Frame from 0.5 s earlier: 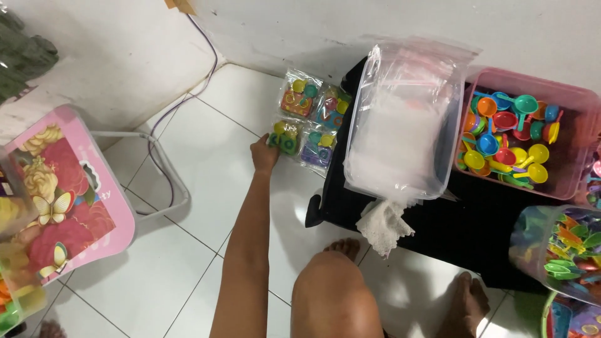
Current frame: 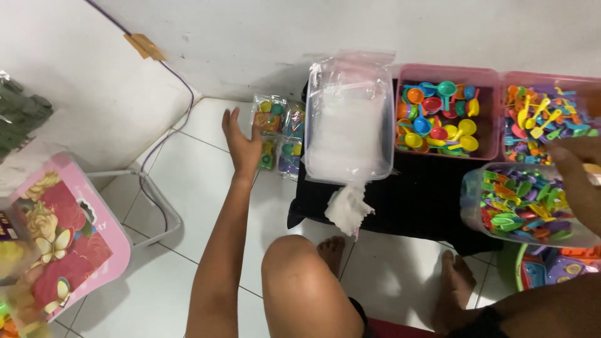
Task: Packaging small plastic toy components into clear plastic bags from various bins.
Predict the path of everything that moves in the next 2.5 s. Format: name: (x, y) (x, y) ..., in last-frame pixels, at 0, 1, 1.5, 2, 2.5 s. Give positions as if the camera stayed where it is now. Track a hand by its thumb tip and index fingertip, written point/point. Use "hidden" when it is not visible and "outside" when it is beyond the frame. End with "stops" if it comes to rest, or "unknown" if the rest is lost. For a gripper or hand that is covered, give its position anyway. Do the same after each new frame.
white tissue cloth: (348, 208) (348, 208) (344, 205) (340, 202) (382, 194)
left hand: (258, 123)/(239, 109) (330, 202)/(323, 170) (284, 217)/(279, 216) (328, 184)/(326, 184) (358, 152)/(360, 147)
right hand: (562, 148)/(553, 148) (413, 176)/(410, 169) (432, 149)/(434, 140) (405, 167)/(401, 158) (384, 169)/(392, 130)

